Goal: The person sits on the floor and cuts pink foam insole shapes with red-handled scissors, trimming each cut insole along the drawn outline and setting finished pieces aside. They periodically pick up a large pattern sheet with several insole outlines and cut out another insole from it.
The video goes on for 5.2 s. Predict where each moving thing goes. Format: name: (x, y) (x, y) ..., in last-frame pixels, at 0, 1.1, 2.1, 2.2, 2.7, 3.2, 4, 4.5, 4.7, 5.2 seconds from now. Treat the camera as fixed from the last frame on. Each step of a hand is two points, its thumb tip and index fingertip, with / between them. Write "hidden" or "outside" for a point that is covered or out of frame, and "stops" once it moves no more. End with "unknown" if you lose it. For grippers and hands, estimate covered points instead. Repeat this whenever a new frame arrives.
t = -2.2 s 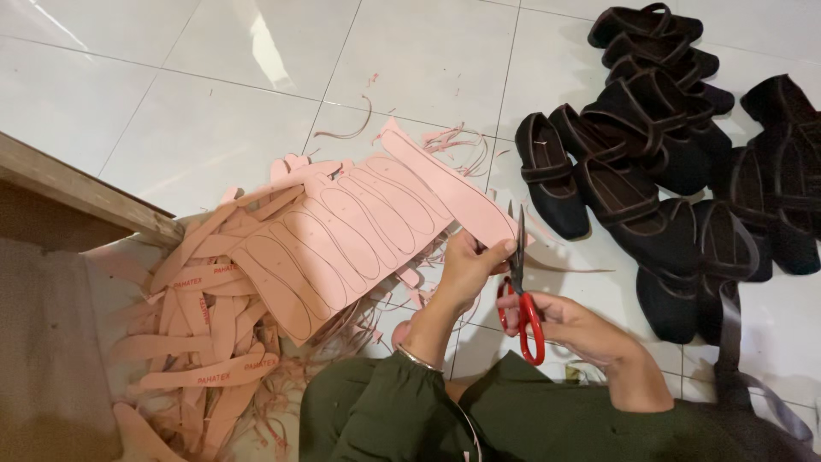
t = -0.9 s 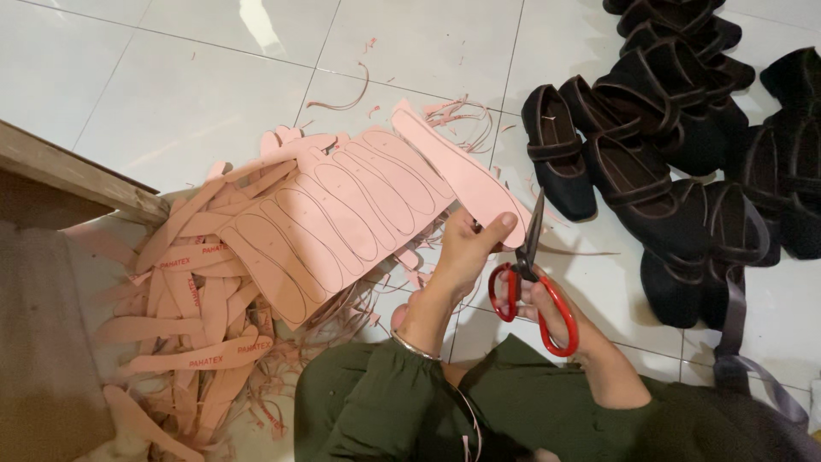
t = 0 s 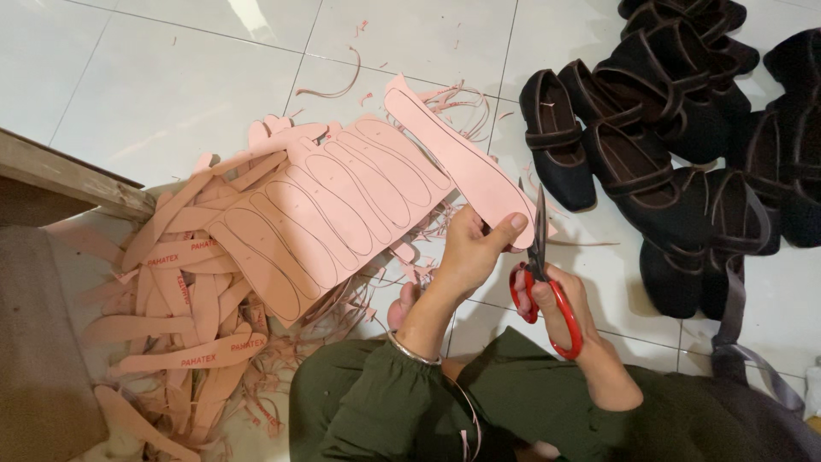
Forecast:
pink foam insole: (462, 164) (485, 158) (490, 156) (491, 155) (505, 166) (501, 167) (493, 176) (499, 188) stops
left hand: (519, 217)/(521, 216) (530, 228)/(530, 228) (518, 204)/(516, 190) (517, 204)/(517, 190) (515, 201)/(514, 190) (514, 197)/(512, 191) (502, 190)/(505, 184) (506, 190)/(511, 190) (514, 193)/(517, 197) (495, 182)/(495, 206)
right hand: (540, 286)/(522, 291) (536, 271)/(522, 270) (537, 267)/(520, 281) (534, 268)/(522, 285) (531, 266)/(516, 271) (532, 265)/(522, 288) (521, 275)/(521, 280) (519, 274)/(514, 261) (525, 271)/(521, 271) (525, 273)/(521, 273)

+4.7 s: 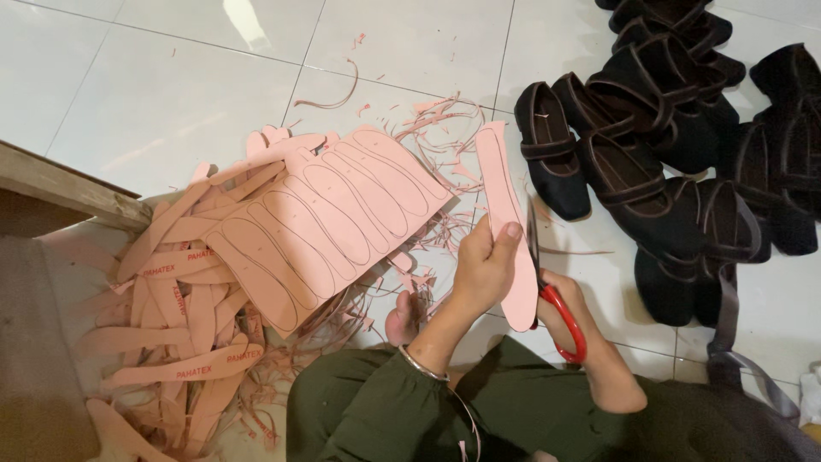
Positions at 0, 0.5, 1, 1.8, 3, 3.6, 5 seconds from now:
red-handled scissors: (539, 282) (537, 282) (549, 276) (554, 287) (557, 285) (587, 322) (538, 251)
pink foam insole: (507, 221) (503, 223) (521, 237) (525, 258) (530, 270) (544, 276) (558, 303)
left hand: (513, 225)/(515, 227) (496, 215)/(495, 235) (515, 227)/(517, 246) (515, 225)/(523, 246) (508, 217)/(510, 234) (512, 217)/(519, 228) (523, 227)/(517, 241)
right hand: (522, 293)/(518, 292) (522, 294)/(518, 294) (533, 285)/(528, 294) (529, 291)/(522, 298) (538, 297)/(533, 294) (539, 289)/(534, 297) (528, 284)/(524, 293)

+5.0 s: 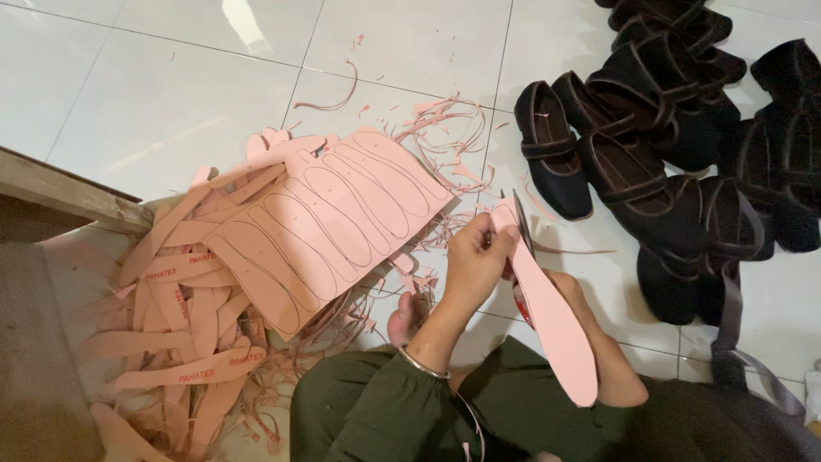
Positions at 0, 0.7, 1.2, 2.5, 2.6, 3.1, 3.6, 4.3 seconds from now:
red-handled scissors: (529, 250) (523, 246) (528, 252) (542, 272) (542, 272) (547, 272) (548, 274) (549, 267)
pink foam insole: (546, 303) (543, 314) (550, 329) (529, 319) (533, 319) (543, 320) (550, 323) (550, 328)
left hand: (511, 226)/(506, 241) (509, 229)/(504, 240) (519, 237)/(512, 246) (522, 233)/(521, 240) (525, 233)/(522, 242) (526, 233)/(521, 244) (527, 236)/(522, 250) (531, 238)/(525, 251)
right hand: (519, 284)/(515, 293) (517, 285)/(510, 294) (522, 275)/(514, 295) (531, 296)/(523, 278) (528, 294)/(521, 275) (527, 303)/(522, 283) (533, 283)/(528, 290) (533, 276)/(526, 285)

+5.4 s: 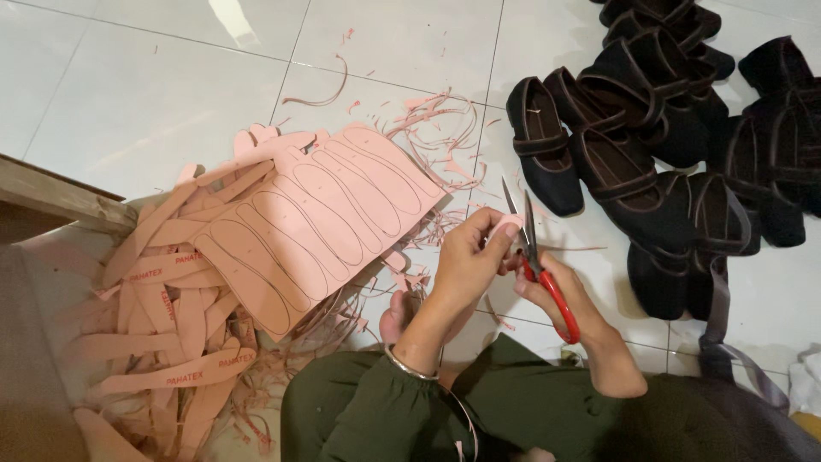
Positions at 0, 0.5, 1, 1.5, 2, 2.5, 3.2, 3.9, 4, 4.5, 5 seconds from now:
red-handled scissors: (532, 261) (538, 261) (538, 263) (538, 263) (544, 267) (548, 268) (548, 267) (675, 225) (695, 226) (649, 223) (576, 236)
pink foam insole: (505, 231) (515, 235) (518, 235) (490, 299) (518, 237) (512, 238) (510, 232) (548, 225) (565, 240) (541, 209) (528, 227)
left hand: (512, 227)/(516, 235) (522, 232)/(522, 244) (522, 236)/(524, 245) (521, 231)/(526, 239) (524, 236)/(524, 247) (521, 238)/(521, 245) (512, 231)/(511, 238) (452, 220)/(449, 201) (474, 252)/(482, 234) (522, 264)/(525, 248) (526, 249)/(521, 236)
right hand: (518, 286)/(514, 271) (521, 281)/(512, 274) (518, 287)/(514, 278) (520, 289)/(513, 270) (526, 287)/(521, 282) (537, 293)/(532, 295) (538, 290)/(544, 297) (635, 233)/(617, 234) (637, 231)/(636, 220) (614, 230)/(601, 223) (544, 263)/(544, 256)

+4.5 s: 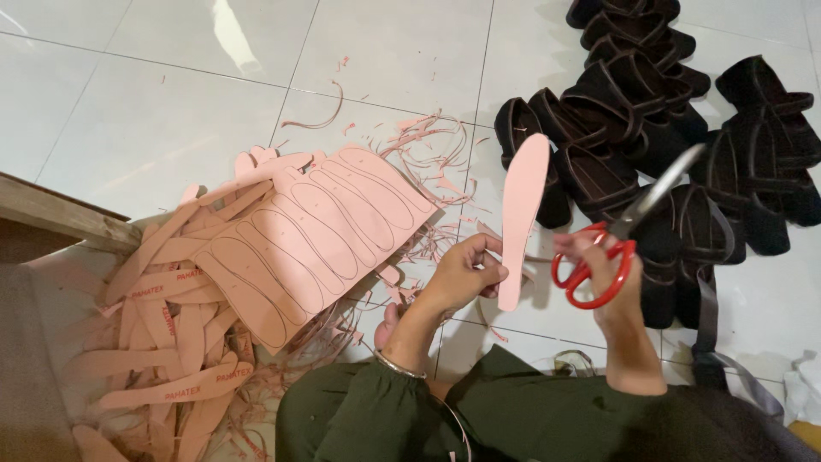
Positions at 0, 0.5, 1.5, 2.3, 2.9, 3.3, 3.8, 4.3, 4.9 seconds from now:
red-handled scissors: (618, 231) (556, 246) (536, 256) (553, 240) (557, 238) (598, 240) (609, 257) (563, 275) (658, 260)
pink foam insole: (520, 221) (509, 238) (490, 255) (512, 240) (497, 211) (361, 191) (192, 338) stops
pink pattern sheet with insole outlines: (313, 244) (313, 244) (313, 244) (313, 244) (313, 244) (313, 244) (338, 254) (386, 248) (552, 233)
left hand: (505, 273)/(508, 257) (508, 258)/(504, 246) (464, 217)/(463, 205) (448, 209)/(448, 201) (486, 237)/(491, 231) (352, 234)/(341, 212) (378, 275)/(340, 230) (431, 316)/(419, 247) (478, 261)/(441, 217)
right hand: (587, 238)/(576, 232) (527, 271)/(527, 265) (516, 286)/(516, 278) (533, 269)/(534, 261) (531, 260)/(535, 251) (566, 250)/(566, 247) (580, 256)/(573, 253) (551, 276)/(525, 281) (604, 278)/(613, 256)

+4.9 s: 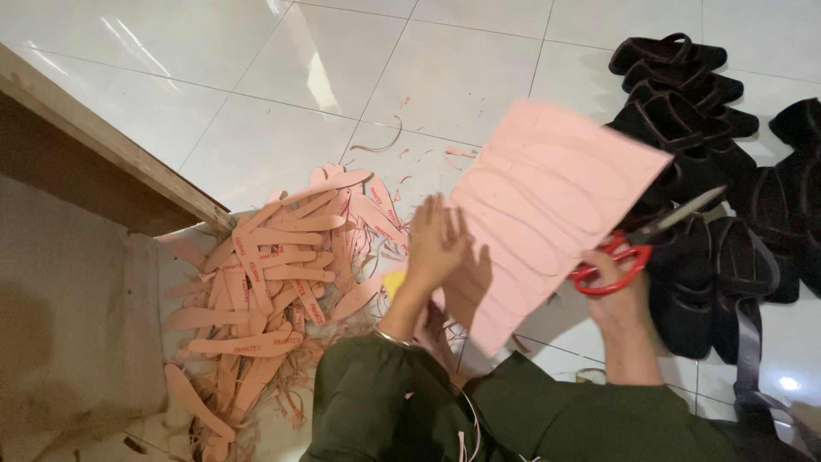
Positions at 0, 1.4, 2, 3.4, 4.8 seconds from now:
red-handled scissors: (635, 239) (658, 231) (566, 247) (595, 261) (529, 264)
pink pattern sheet with insole outlines: (545, 218) (556, 199) (448, 172) (501, 188) (362, 163)
left hand: (471, 231)/(443, 193) (491, 264)/(491, 248) (485, 248)/(486, 236) (499, 266)/(500, 274) (445, 217)/(457, 224)
right hand: (586, 254)/(595, 236) (612, 244)/(632, 225) (538, 262)/(545, 257) (553, 253)/(589, 240) (515, 281)/(514, 276)

